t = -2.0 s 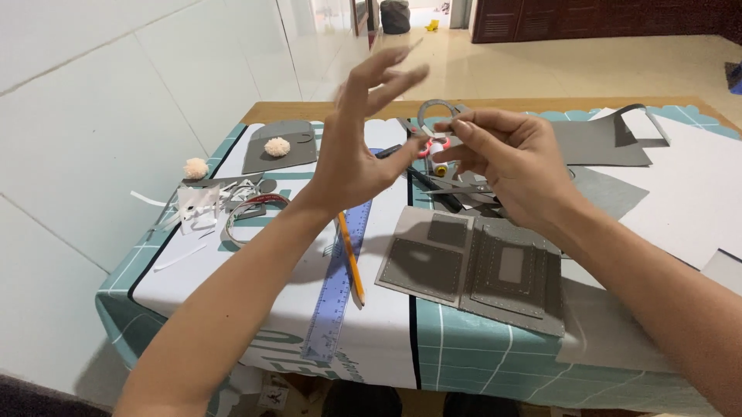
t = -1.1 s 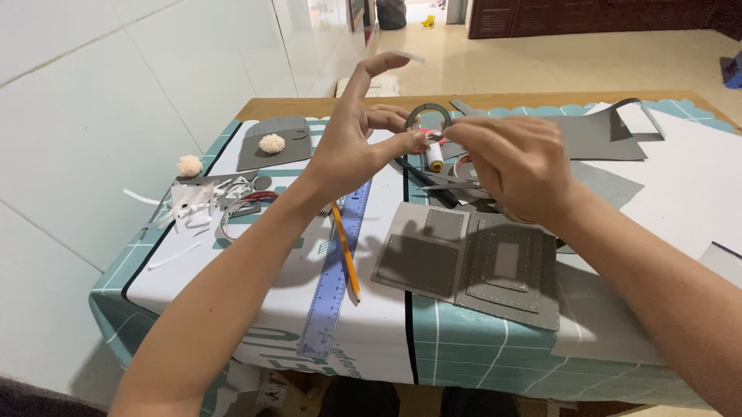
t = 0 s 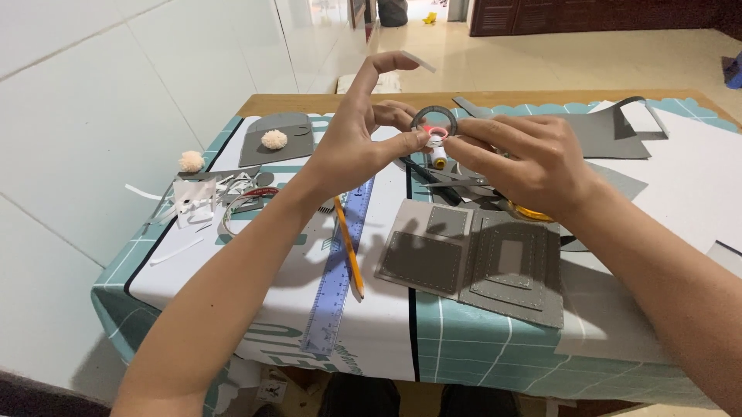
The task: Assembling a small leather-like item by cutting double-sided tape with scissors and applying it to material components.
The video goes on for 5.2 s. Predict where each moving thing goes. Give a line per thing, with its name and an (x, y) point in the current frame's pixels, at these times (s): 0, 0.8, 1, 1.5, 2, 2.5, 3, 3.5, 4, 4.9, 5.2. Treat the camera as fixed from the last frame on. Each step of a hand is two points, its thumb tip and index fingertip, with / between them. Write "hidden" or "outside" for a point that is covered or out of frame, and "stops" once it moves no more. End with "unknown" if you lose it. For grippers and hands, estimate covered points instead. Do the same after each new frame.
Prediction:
gray leather-like ring: (435, 125) (430, 124) (430, 125) (427, 122) (430, 128) (432, 138) (431, 133) (431, 136) (429, 131) (424, 126) (417, 119)
short strip of white double-sided tape: (420, 61) (422, 62) (421, 61) (415, 65) (418, 75) (423, 87) (414, 92) (406, 97) (401, 97) (398, 98) (391, 95)
left hand: (436, 135)/(420, 67) (439, 138)/(420, 67) (440, 147)/(420, 70) (436, 143)/(414, 73) (437, 144)/(417, 83) (437, 152)/(421, 95) (434, 147)/(414, 97) (443, 157)/(415, 101) (434, 153)/(405, 98) (431, 143)/(401, 92) (429, 141)/(397, 91)
right hand: (459, 145)/(452, 147) (455, 144)/(448, 148) (456, 147)/(447, 149) (469, 124)/(458, 109) (441, 146)/(443, 164) (436, 154)/(447, 177) (439, 160)/(429, 144) (457, 126)/(433, 141) (447, 143)/(434, 137) (447, 147)/(436, 141) (464, 147)/(456, 133)

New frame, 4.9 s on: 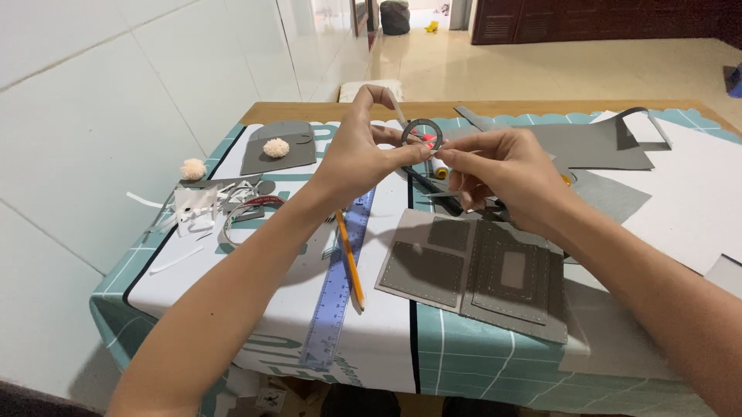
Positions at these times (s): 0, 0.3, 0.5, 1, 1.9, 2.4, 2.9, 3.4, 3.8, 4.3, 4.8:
gray leather-like ring: (423, 137) (416, 130) (396, 119) (400, 112) hidden hidden (374, 103) (372, 98) (376, 104) (389, 118) (390, 118)
orange-handled scissors: (493, 202) (493, 202) (497, 196) (503, 195) (459, 132) (451, 137) (444, 144) (439, 148) (445, 141) (429, 150) (430, 149)
short strip of white double-sided tape: (398, 109) (390, 106) (374, 100) (372, 69) (383, 108) (383, 104) (358, 67) (344, 62) (335, 66) (359, 69) (360, 71)
left hand: (430, 154)/(400, 103) (428, 151)/(396, 102) (401, 134)/(373, 104) (401, 131)/(372, 76) (381, 136)/(384, 112) (382, 116)/(384, 108) (372, 82)/(363, 71) (372, 84)/(339, 66) (375, 94)/(340, 74) (391, 107)/(361, 70) (388, 105)/(361, 72)
right hand: (446, 158)/(435, 152) (463, 158)/(455, 144) (515, 194)/(492, 183) (541, 215)/(505, 186) (495, 140)/(469, 113) (488, 152)/(459, 123) (466, 166)/(439, 136) (445, 176)/(432, 142) (449, 166)/(436, 134) (439, 176)/(415, 149) (436, 175)/(413, 152)

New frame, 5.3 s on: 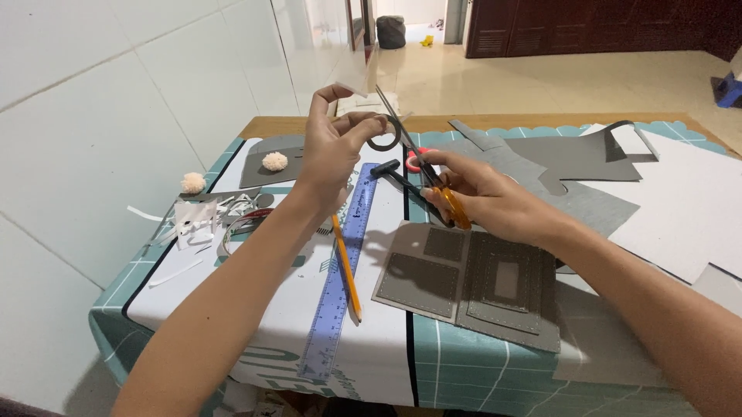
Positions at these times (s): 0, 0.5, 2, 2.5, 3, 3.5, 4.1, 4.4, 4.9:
gray leather-like ring: (383, 132) (396, 149) (389, 135) (390, 140) (389, 142) (382, 142) (386, 146) (403, 153) (435, 158)
orange-handled scissors: (423, 164) (455, 143) (433, 162) (433, 165) (431, 165) (459, 147) (465, 184) (458, 188) (462, 206)
short strip of white double-sided tape: (355, 89) (371, 91) (359, 85) (361, 93) (361, 98) (360, 101) (366, 102) (379, 107) (422, 107)
left hand: (383, 120)/(358, 89) (405, 144)/(373, 90) (399, 135)/(366, 92) (403, 138)/(369, 93) (403, 141)/(370, 97) (393, 139)/(360, 100) (392, 135)/(363, 108) (402, 141)/(376, 112) (438, 161)/(418, 118)
right hand: (432, 192)/(413, 164) (436, 177)/(436, 130) (419, 195)/(423, 154) (423, 194)/(421, 150) (422, 198)/(421, 151) (445, 182)/(452, 132) (490, 195)/(478, 183) (491, 198)/(495, 209) (442, 171)/(435, 171)

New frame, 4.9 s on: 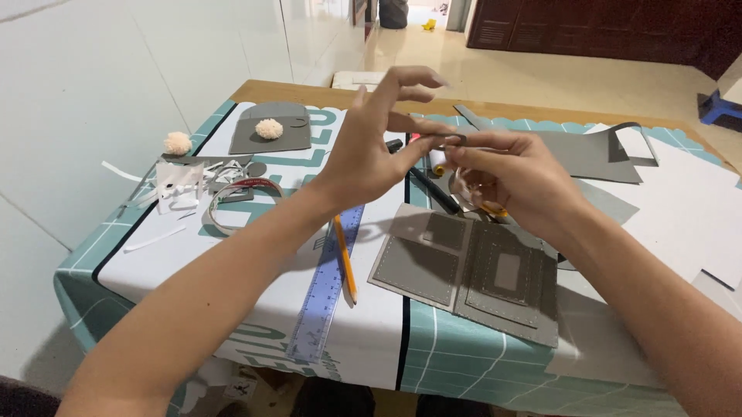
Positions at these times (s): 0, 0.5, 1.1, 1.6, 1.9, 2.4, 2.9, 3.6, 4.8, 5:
gray leather-like ring: (446, 138) (455, 141) (432, 188) (450, 151) (439, 137) (408, 80) (370, 52) (378, 60) stops
orange-handled scissors: (480, 195) (480, 195) (480, 195) (480, 195) (480, 195) (496, 165) (500, 115) (464, 143) stops
short strip of white double-sided tape: (442, 80) (468, 79) (414, 42) (424, 70) (415, 73) (381, 56) (333, 45) (340, 52) stops
left hand: (451, 141)/(436, 91) (436, 152)/(462, 97) (412, 126)/(408, 50) (443, 154)/(421, 77) (427, 138)/(413, 82) (397, 85)/(381, 62) (362, 69)/(340, 52) (365, 68)/(348, 57) stops
right hand: (451, 153)/(443, 152) (472, 126)/(455, 125) (433, 181)/(431, 174) (451, 156)/(471, 150) (483, 181)/(499, 162) (499, 184)/(491, 156) (466, 150)/(455, 156) (432, 186)/(431, 157) stops

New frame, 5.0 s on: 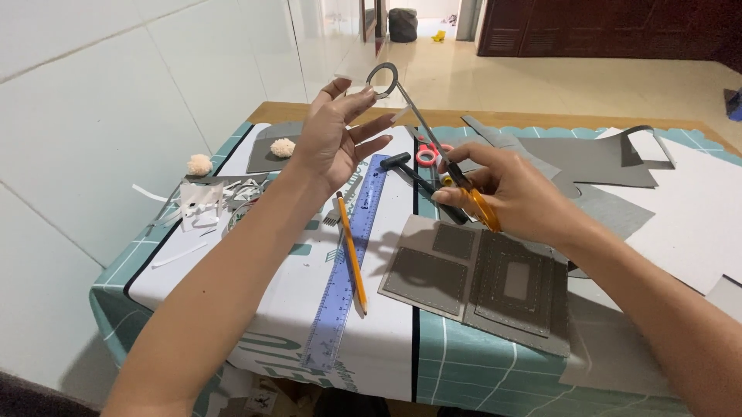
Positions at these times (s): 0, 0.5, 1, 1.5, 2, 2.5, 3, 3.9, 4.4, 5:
gray leather-like ring: (381, 80) (382, 82) (382, 81) (362, 75) (396, 102) (402, 105) (403, 115) (374, 89) stops
orange-handled scissors: (449, 164) (449, 164) (447, 164) (443, 168) (435, 190) (435, 197) (443, 206) (447, 174) (449, 174) (453, 174)
short strip of white double-sided tape: (342, 76) (342, 77) (342, 78) (327, 77) (365, 57) (370, 50) (374, 39) (331, 64) stops
left hand: (370, 88)/(352, 80) (372, 90)/(353, 81) (372, 91)/(351, 82) (355, 87)/(336, 79) (384, 104)/(365, 64) (393, 102)/(368, 58) (400, 105)/(374, 48) (365, 86)/(340, 70) (368, 84)/(343, 71) (366, 87)/(339, 76)
right hand: (437, 201)/(435, 170) (437, 200)/(435, 170) (438, 201)/(437, 168) (459, 201)/(442, 162) (454, 212)/(446, 186) (438, 229)/(438, 194) (433, 239)/(436, 210) (436, 194)/(444, 189) (436, 203)/(444, 192) (442, 190)/(445, 190)

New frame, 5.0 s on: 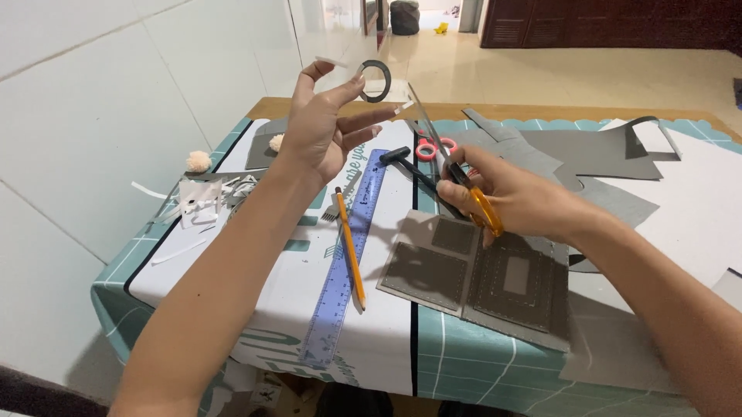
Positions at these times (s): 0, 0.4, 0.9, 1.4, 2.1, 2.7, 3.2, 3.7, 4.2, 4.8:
gray leather-like ring: (373, 81) (380, 86) (377, 82) (374, 83) (425, 129) (430, 133) (429, 135) (455, 143) (454, 138) (459, 144)
orange-handled scissors: (452, 167) (446, 168) (448, 165) (485, 155) (486, 190) stops
short strip of white double-sided tape: (332, 61) (338, 61) (337, 58) (335, 61) (397, 82) (396, 86) (400, 96) (418, 99) stops
left hand: (364, 80)/(337, 69) (371, 82)/(344, 67) (367, 80)/(342, 65) (364, 81)/(339, 70) (415, 120)/(399, 87) (417, 122)/(396, 92) (417, 124)/(395, 98) (442, 142)/(417, 101) (443, 143)/(414, 95) (444, 151)/(417, 99)
right hand: (442, 183)/(445, 184) (435, 189)/(438, 185) (433, 196)/(439, 178) (483, 196)/(484, 159) (466, 169)/(465, 166) (455, 185)/(456, 180) (464, 158)/(457, 158) (472, 139)/(483, 112) (458, 128)/(453, 127) (459, 136)/(453, 127)

